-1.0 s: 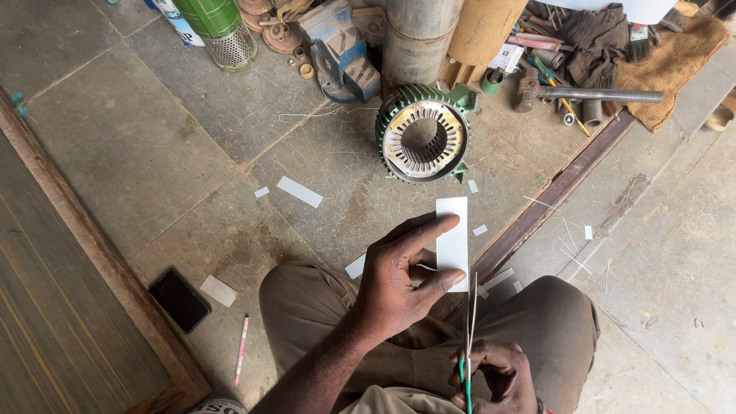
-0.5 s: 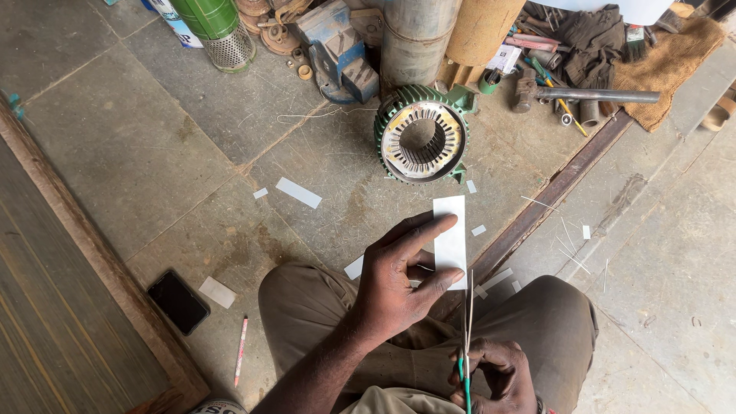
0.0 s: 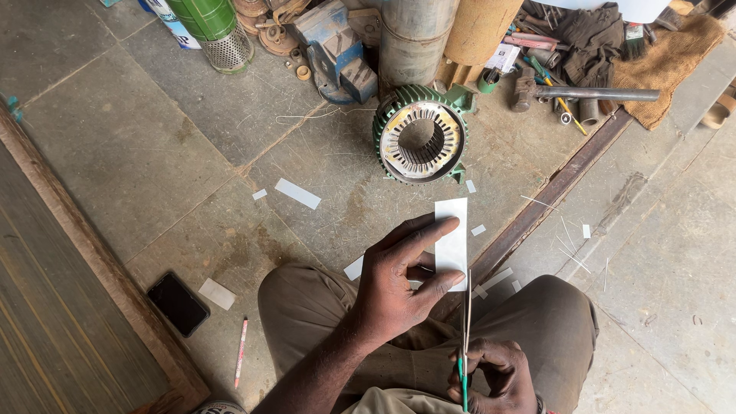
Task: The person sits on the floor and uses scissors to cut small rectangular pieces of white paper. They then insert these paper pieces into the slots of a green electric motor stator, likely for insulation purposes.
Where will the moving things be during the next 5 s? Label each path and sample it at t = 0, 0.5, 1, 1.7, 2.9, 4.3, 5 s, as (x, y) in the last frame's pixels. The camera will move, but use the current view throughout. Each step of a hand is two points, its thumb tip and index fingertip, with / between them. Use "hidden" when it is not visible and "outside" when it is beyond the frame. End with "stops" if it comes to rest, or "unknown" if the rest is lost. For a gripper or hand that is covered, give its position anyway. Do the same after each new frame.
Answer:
green-handled scissors: (465, 347) (466, 347) (474, 344) (479, 337) (475, 310) (462, 257) (462, 257)
white rectangular paper strip: (451, 245) (452, 245) (465, 257) (477, 279) (462, 294) (444, 301) (460, 305)
left hand: (461, 276)/(456, 220) (461, 277)/(456, 221) (474, 291)/(469, 230) (485, 313)/(483, 252) (464, 315)/(463, 277) (432, 290)/(434, 284) (431, 308)/(437, 303)
right hand: (453, 391)/(457, 358) (453, 390)/(458, 359) (462, 384)/(480, 347) (462, 383)/(469, 353) (462, 343)/(464, 322) (434, 314)/(439, 278) (446, 323)/(444, 291)

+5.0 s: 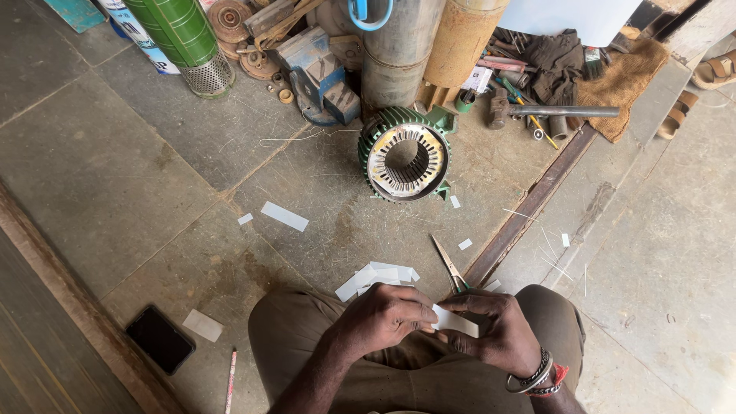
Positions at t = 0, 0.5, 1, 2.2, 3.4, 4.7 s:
left hand: (426, 326)/(431, 320) (432, 225)/(431, 214) (462, 207)/(472, 202) (447, 191)/(462, 180) (417, 229)/(380, 203) (428, 225)/(381, 192)
right hand: (442, 340)/(439, 307) (443, 198)/(449, 189) (442, 194)/(448, 191) (437, 183)/(444, 181) (443, 191)/(446, 184) (450, 193)/(454, 194)

